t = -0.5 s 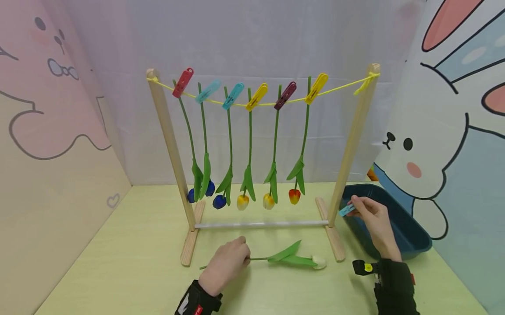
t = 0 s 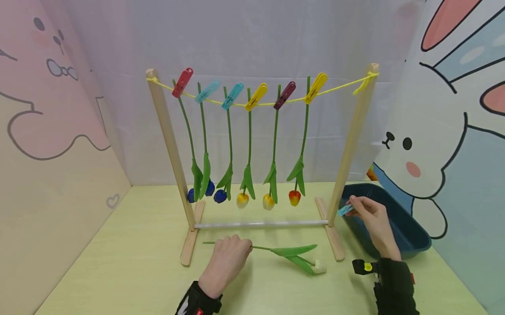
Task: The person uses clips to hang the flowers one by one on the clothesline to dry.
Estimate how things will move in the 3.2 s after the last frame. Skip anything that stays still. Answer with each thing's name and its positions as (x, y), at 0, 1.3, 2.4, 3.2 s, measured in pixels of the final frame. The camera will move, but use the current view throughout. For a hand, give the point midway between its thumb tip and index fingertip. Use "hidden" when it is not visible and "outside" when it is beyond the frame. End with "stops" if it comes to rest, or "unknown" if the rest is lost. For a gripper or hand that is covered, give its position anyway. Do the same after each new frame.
white tulip with green stem: (272, 250) (284, 222) (330, 150) hidden
light blue clip: (346, 210) (354, 181) (353, 76) hidden
left hand: (247, 251) (280, 211) (333, 133) unknown
right hand: (347, 204) (363, 171) (361, 53) unknown

